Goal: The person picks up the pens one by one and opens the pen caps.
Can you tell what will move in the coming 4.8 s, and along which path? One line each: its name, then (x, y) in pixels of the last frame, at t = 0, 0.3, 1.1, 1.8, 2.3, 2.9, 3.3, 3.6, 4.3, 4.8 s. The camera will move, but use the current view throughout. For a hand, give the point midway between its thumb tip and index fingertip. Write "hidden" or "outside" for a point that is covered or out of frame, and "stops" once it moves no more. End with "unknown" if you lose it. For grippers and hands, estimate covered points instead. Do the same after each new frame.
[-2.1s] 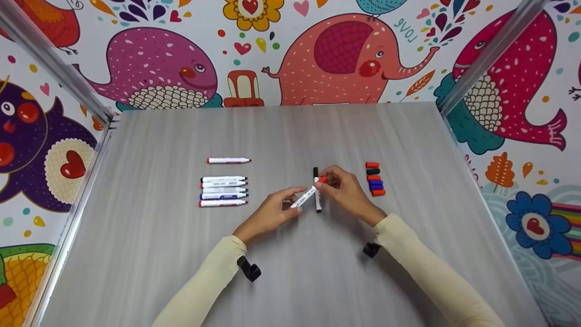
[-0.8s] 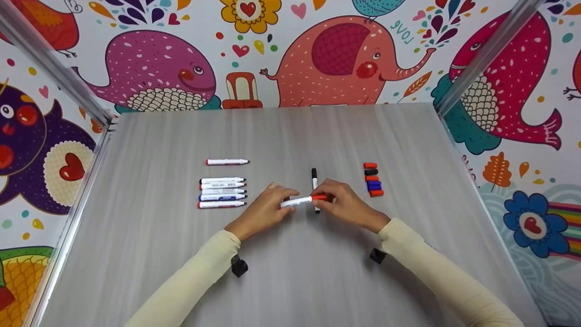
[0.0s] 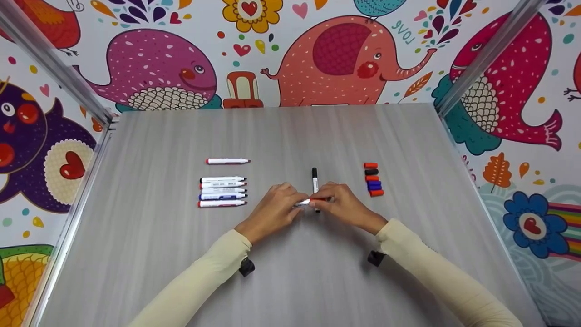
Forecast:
white marker with red tip: (300, 203) (300, 205) (302, 205) (299, 206) (294, 205) (273, 208) (259, 209) (250, 211) (233, 215) (227, 215)
red marker cap: (317, 201) (317, 204) (316, 206) (322, 198) (327, 197) (338, 199) (345, 201) (349, 202) (362, 200) (370, 201)
left hand: (307, 209) (307, 210) (308, 211) (305, 210) (300, 210) (277, 215) (263, 216) (254, 217) (237, 219) (230, 219)
right hand: (308, 208) (308, 211) (308, 212) (316, 206) (322, 206) (332, 208) (339, 210) (346, 210) (361, 208) (368, 208)

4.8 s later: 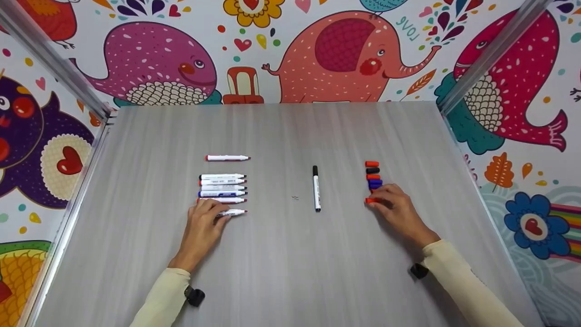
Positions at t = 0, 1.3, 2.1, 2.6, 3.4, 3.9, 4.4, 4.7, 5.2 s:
left hand: (229, 217) (229, 211) (229, 209) (229, 209) (235, 208) (244, 205) (259, 203) (270, 204) (283, 207)
right hand: (369, 207) (377, 204) (377, 203) (376, 201) (373, 196) (367, 189) (354, 186) (346, 184) (336, 184)

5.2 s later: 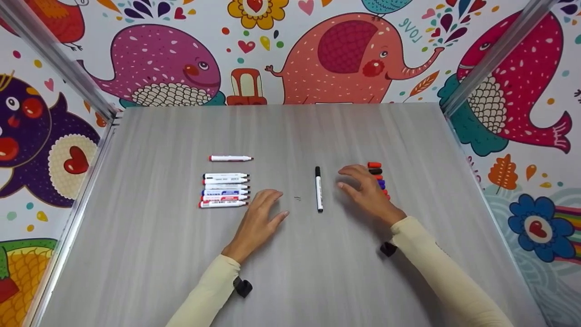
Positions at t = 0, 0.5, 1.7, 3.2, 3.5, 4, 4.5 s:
white marker with black tip: (320, 193) (320, 193) (320, 193) (318, 195) (314, 195) (314, 200) (313, 206)
left hand: (285, 207) (297, 212) (313, 210) (317, 210) (313, 209) stops
right hand: (338, 184) (329, 183) (320, 177) (313, 180) stops

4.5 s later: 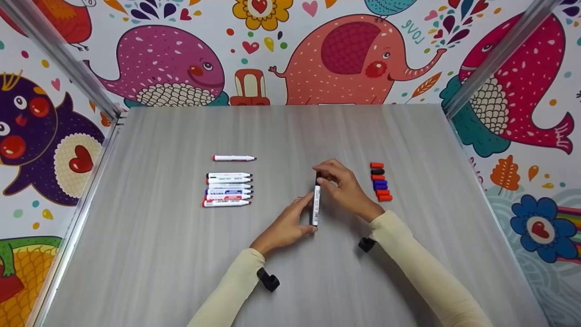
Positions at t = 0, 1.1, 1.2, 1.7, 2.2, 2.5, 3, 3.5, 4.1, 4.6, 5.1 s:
white marker with black tip: (316, 205) (303, 201) (304, 201) (307, 200) (306, 201) (307, 201) (308, 202) stops
black marker cap: (319, 178) (327, 190) (327, 191) (329, 196) (327, 198) (328, 199) (326, 202) (325, 202) (321, 203) stops
left hand: (315, 213) (305, 202) (305, 202) (306, 205) (309, 206) stops
right hand: (314, 178) (321, 196) (321, 197) (319, 205) (315, 207) (315, 207) (316, 209) stops

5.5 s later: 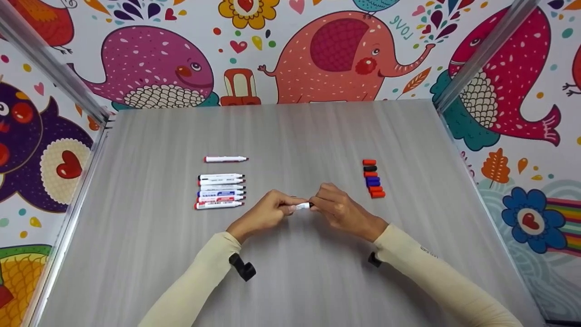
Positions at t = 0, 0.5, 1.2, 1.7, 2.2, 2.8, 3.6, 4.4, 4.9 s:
white marker with black tip: (299, 206) (302, 202) (303, 203) (302, 207) (295, 207) (274, 201) (252, 207) (234, 216) (224, 215)
black marker cap: (313, 204) (316, 200) (317, 201) (317, 205) (320, 201) (340, 194) (347, 194) (362, 198) (373, 201)
left hand: (302, 210) (306, 206) (305, 208) (301, 213) (298, 210) (277, 207) (255, 213) (238, 221) (226, 219)
right hand: (309, 212) (310, 209) (305, 209) (306, 213) (315, 208) (334, 202) (343, 203) (359, 206) (370, 207)

